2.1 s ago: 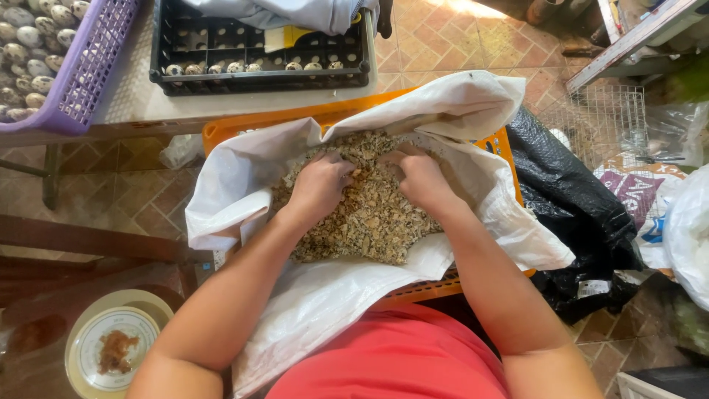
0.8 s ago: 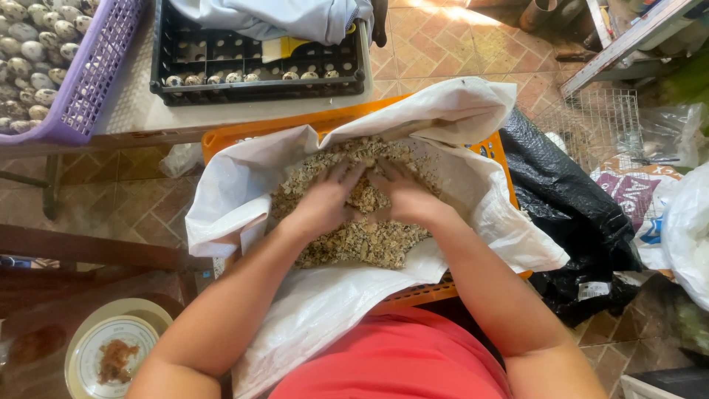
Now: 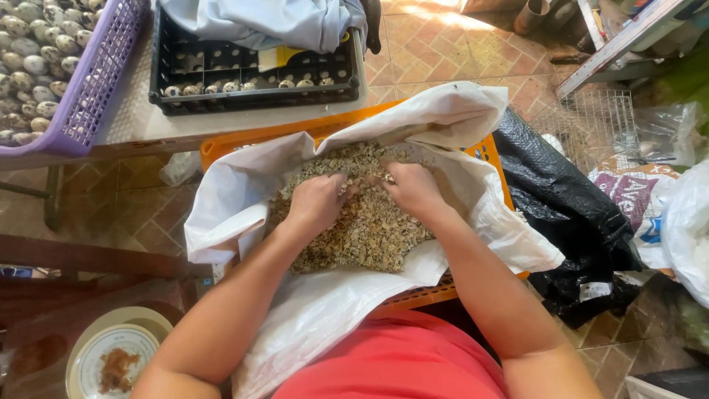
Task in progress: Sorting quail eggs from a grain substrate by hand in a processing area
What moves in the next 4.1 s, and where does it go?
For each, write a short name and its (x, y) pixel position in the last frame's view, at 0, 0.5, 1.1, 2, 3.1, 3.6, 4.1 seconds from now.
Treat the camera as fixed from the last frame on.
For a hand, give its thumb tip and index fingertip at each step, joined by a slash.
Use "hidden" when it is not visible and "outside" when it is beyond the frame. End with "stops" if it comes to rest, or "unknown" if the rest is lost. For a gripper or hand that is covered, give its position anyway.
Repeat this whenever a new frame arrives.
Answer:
left hand: (349, 190)/(341, 185) (352, 243)/(359, 181) (340, 209)/(345, 191) (337, 190)/(331, 163) (315, 186)/(308, 164) (329, 204)/(348, 167) (344, 183)/(334, 165)
right hand: (376, 179)/(383, 167) (370, 234)/(362, 178) (379, 225)/(364, 188) (384, 167)/(387, 178) (407, 171)/(402, 151) (363, 184)/(376, 165) (380, 168)/(397, 146)

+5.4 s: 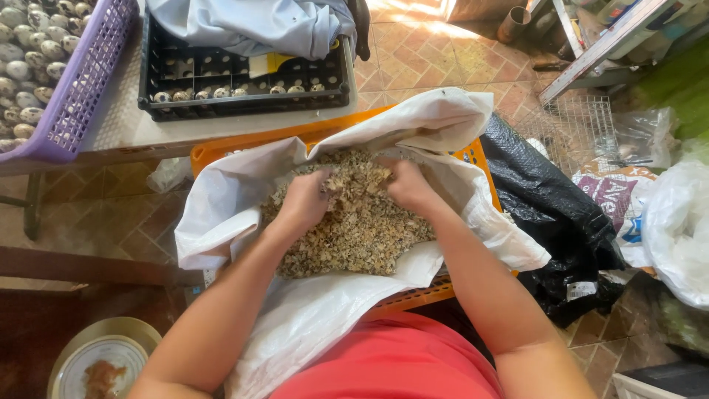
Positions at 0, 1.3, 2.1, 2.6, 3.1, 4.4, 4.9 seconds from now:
left hand: (326, 193)/(330, 171) (329, 203)/(328, 180) (331, 215)/(349, 198) (337, 188)/(341, 169) (338, 216)/(348, 180) (347, 247)/(343, 178) (329, 196)/(331, 175)
right hand: (379, 184)/(375, 162) (363, 178)/(364, 170) (372, 212)/(370, 197) (368, 172)/(373, 147) (364, 210)/(358, 175) (356, 254)/(348, 185) (379, 195)/(383, 181)

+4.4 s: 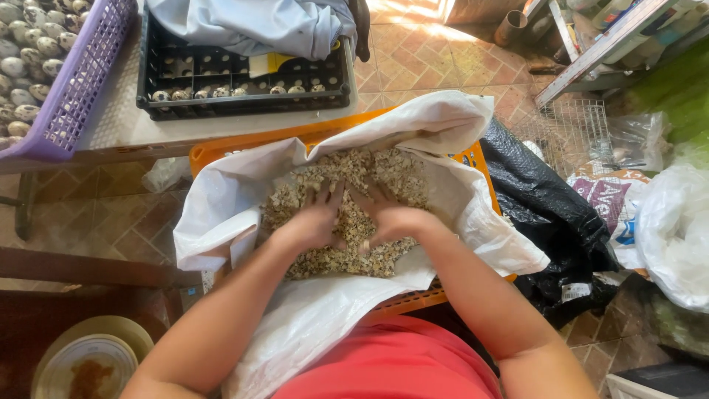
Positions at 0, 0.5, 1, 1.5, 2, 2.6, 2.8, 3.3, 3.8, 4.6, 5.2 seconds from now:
left hand: (346, 249)/(342, 180) (328, 198)/(330, 177) (346, 192)/(333, 187) (326, 218)/(328, 191) (316, 205)/(321, 183) (327, 204)/(327, 169) (326, 214)/(338, 186) (324, 188)/(316, 160) (325, 218)/(344, 182) (303, 203)/(309, 180) (321, 220)/(324, 205)
right hand: (355, 256)/(347, 187) (378, 196)/(382, 183) (365, 194)/(386, 202) (357, 231)/(339, 183) (387, 196)/(373, 172) (383, 184)/(384, 147) (375, 197)/(359, 159) (396, 168)/(389, 150) (377, 183)/(366, 167) (414, 193)/(409, 174) (383, 201)/(380, 182)

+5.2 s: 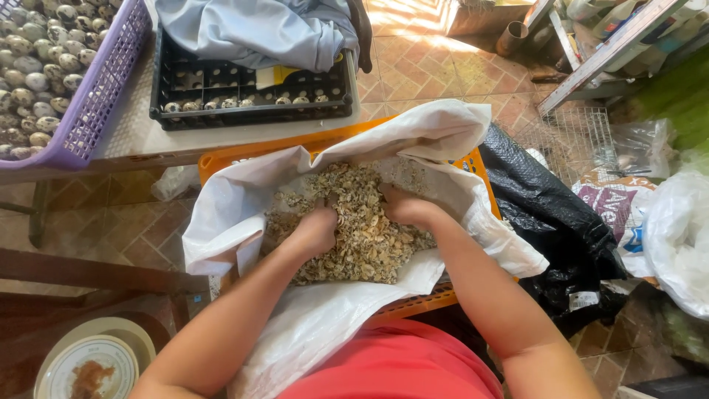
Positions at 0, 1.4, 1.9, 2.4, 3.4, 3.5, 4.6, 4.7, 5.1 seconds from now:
left hand: (324, 227)/(328, 212) (321, 208)/(320, 211) (317, 211)/(321, 188) (322, 197)/(329, 180) (336, 191)/(337, 186) (336, 192)/(336, 185) (334, 204)/(338, 198) (337, 204)/(338, 200) (332, 195)/(330, 208)
right hand: (386, 207)/(382, 189) (394, 198)/(391, 169) (371, 188)/(384, 171) (373, 185)/(363, 171) (351, 221)/(350, 203) (355, 225)/(347, 211) (369, 194)/(362, 194) (368, 196)/(362, 196) (358, 192)/(367, 204)

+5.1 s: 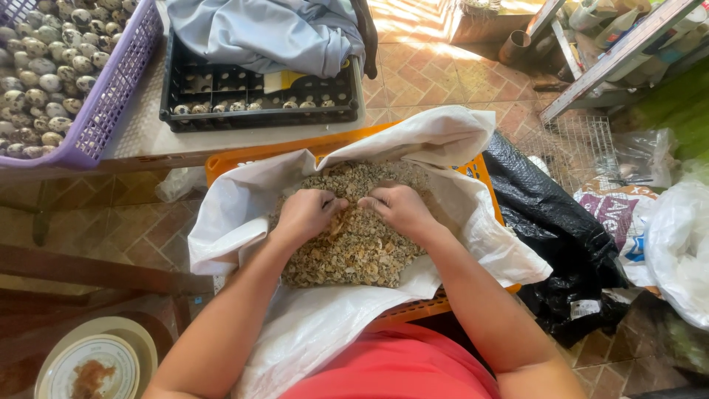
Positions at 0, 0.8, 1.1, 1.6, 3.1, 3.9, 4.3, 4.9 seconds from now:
left hand: (336, 199)/(334, 211) (333, 221)/(343, 209) (328, 223)/(334, 218) (319, 199)/(328, 197) (335, 200)/(347, 190) (333, 223)/(349, 208) (333, 210)/(338, 196) (341, 202)/(341, 193)
right hand: (362, 197)/(371, 209) (377, 204)/(376, 173) (375, 228)/(356, 192) (368, 230)/(353, 203) (368, 191)/(370, 189) (380, 226)/(360, 211) (370, 210)/(373, 182) (387, 206)/(376, 178)

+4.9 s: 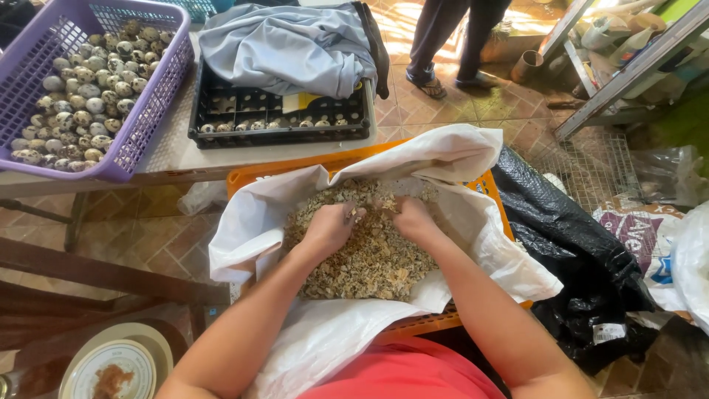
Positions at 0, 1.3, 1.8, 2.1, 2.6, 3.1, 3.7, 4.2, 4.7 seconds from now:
left hand: (352, 215)/(353, 207) (346, 239)/(358, 225) (356, 219)/(350, 206) (343, 221)/(356, 204) (351, 212)/(350, 208) (350, 212)/(351, 209) (356, 259)/(360, 210) (342, 248)/(362, 222) (343, 224)/(350, 206)
right hand: (396, 219)/(386, 193) (389, 243)/(368, 230) (375, 199)/(386, 195) (385, 217)/(379, 199) (388, 205)/(381, 201) (383, 207)/(386, 201) (384, 247)/(377, 205) (384, 249)/(374, 235) (399, 227)/(394, 225)

